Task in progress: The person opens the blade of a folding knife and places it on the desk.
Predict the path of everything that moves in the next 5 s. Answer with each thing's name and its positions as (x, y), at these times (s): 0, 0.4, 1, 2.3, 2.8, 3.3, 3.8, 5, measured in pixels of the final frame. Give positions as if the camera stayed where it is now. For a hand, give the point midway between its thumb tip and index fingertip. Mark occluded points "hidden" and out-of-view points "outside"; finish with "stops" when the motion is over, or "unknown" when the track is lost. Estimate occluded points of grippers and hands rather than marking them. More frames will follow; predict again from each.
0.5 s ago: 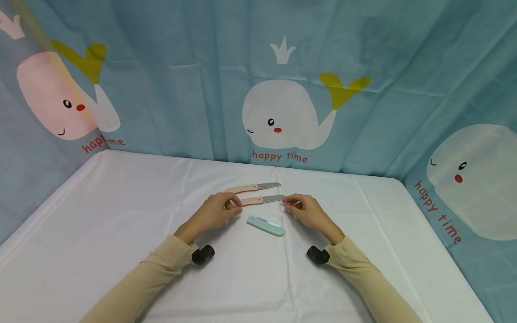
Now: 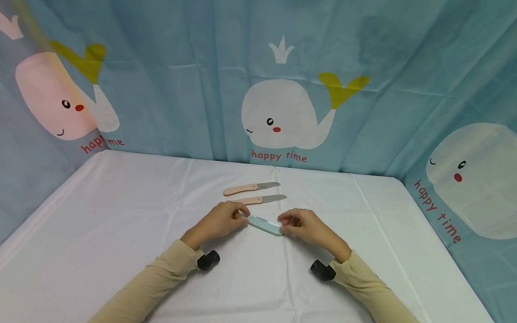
mint green folding knife: (266, 226) (265, 227) (265, 233) stops
left hand: (242, 221) (244, 223) (243, 227) (246, 231) (248, 226) (255, 235) (259, 242) (260, 246)
right hand: (275, 227) (274, 233) (274, 238) (275, 244) (273, 246) (270, 246) (267, 248) (273, 246)

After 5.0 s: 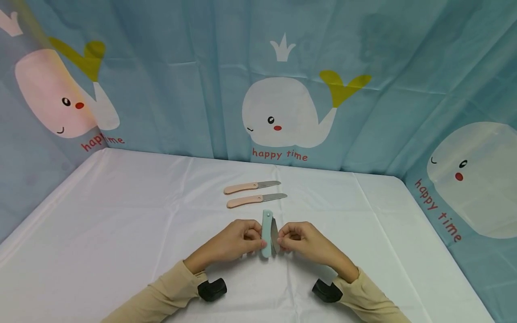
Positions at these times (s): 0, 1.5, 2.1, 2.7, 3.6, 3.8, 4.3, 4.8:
mint green folding knife: (267, 233) (269, 225) (266, 225) (265, 219) (262, 216) (262, 216) (261, 219) (263, 220)
left hand: (261, 244) (260, 241) (256, 241) (258, 233) (254, 231) (253, 232) (249, 235) (249, 239)
right hand: (274, 245) (272, 239) (274, 239) (272, 236) (276, 231) (279, 230) (283, 227) (290, 222)

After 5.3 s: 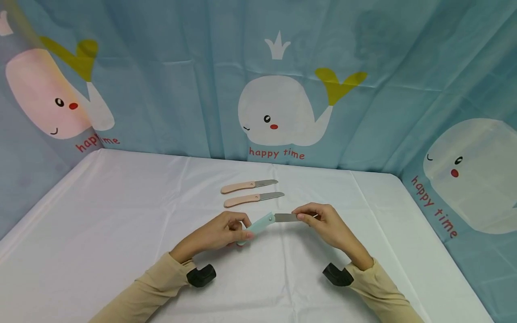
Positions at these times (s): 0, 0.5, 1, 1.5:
left hand: (247, 239) (245, 244) (243, 237) (236, 226)

